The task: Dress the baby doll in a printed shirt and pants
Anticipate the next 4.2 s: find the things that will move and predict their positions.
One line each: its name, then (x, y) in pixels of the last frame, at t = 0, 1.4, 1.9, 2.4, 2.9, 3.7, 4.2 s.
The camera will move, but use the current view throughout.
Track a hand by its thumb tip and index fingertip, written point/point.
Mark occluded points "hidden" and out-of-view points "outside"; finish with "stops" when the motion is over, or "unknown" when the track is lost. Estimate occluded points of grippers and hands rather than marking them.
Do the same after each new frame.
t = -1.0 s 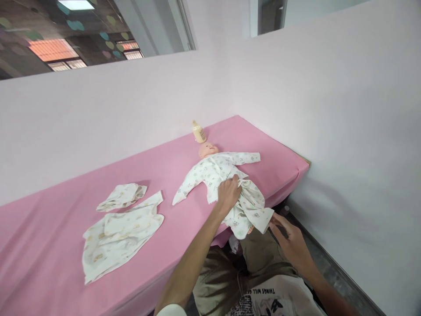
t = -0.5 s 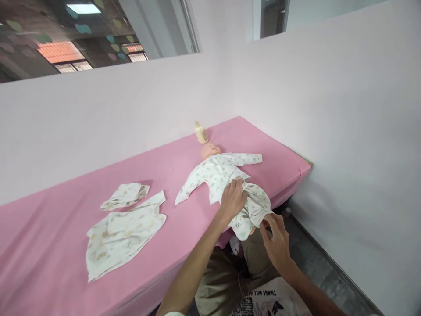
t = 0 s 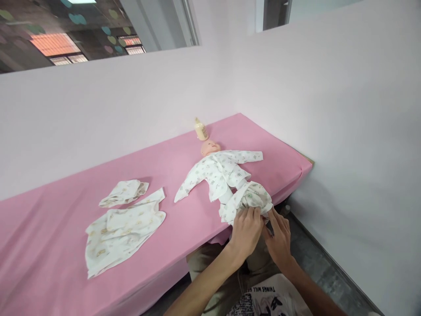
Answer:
left hand: (255, 218)/(259, 215) (253, 223)/(261, 206) (248, 217)/(256, 201) (221, 207)/(224, 202) (222, 211)/(224, 209) (213, 196)/(209, 184) (198, 177)/(199, 178)
right hand: (264, 221)/(266, 208) (267, 214)/(264, 215) (265, 211)/(263, 206) (258, 183)/(254, 184) (249, 184)/(248, 187) (241, 171)/(236, 165) (238, 164)/(235, 166)

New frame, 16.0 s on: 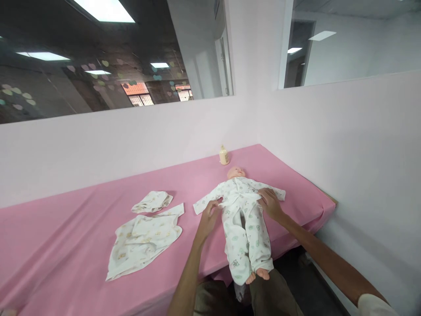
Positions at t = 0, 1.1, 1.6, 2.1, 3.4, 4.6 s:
left hand: (220, 206)/(220, 209) (219, 219)/(221, 218) (228, 204)/(232, 201) (240, 217)/(243, 219) (235, 183)/(237, 182) (238, 192)/(239, 188)
right hand: (259, 197)/(256, 197) (265, 208)/(266, 213) (252, 198)/(249, 203) (245, 204)/(246, 210) (239, 179)/(237, 182) (243, 188)/(244, 192)

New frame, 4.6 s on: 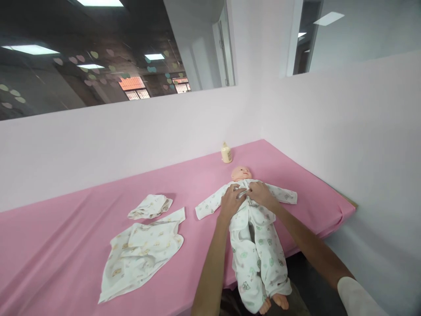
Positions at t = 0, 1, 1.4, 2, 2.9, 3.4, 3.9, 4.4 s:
white printed long-sleeve baby shirt: (247, 197) (246, 195) (247, 194) (246, 197) (245, 199) (249, 200) (252, 199) (256, 198)
left hand: (245, 195)/(246, 190) (246, 209)/(249, 204) (244, 203)/(247, 207) (197, 203)/(198, 206) (207, 199)/(206, 203) (205, 202)/(206, 206) (204, 201)/(206, 207) (204, 207)/(206, 205)
right hand: (251, 190)/(252, 195) (253, 201)/(251, 204) (252, 202)/(253, 206) (290, 183)/(290, 184) (228, 196)/(224, 188) (216, 202)/(211, 200) (215, 192)/(212, 190) (208, 207)/(204, 199)

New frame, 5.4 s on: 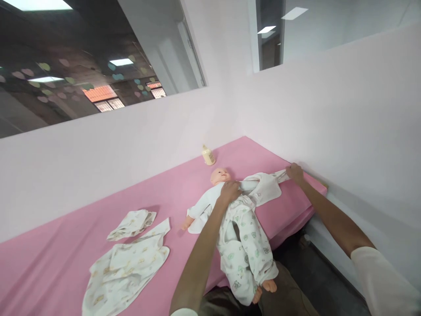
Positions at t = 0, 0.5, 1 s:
left hand: (239, 191)/(241, 188) (257, 186)/(258, 183) (260, 186)/(258, 179)
right hand: (290, 167)/(289, 169) (260, 179)/(261, 181) (273, 182)/(273, 185)

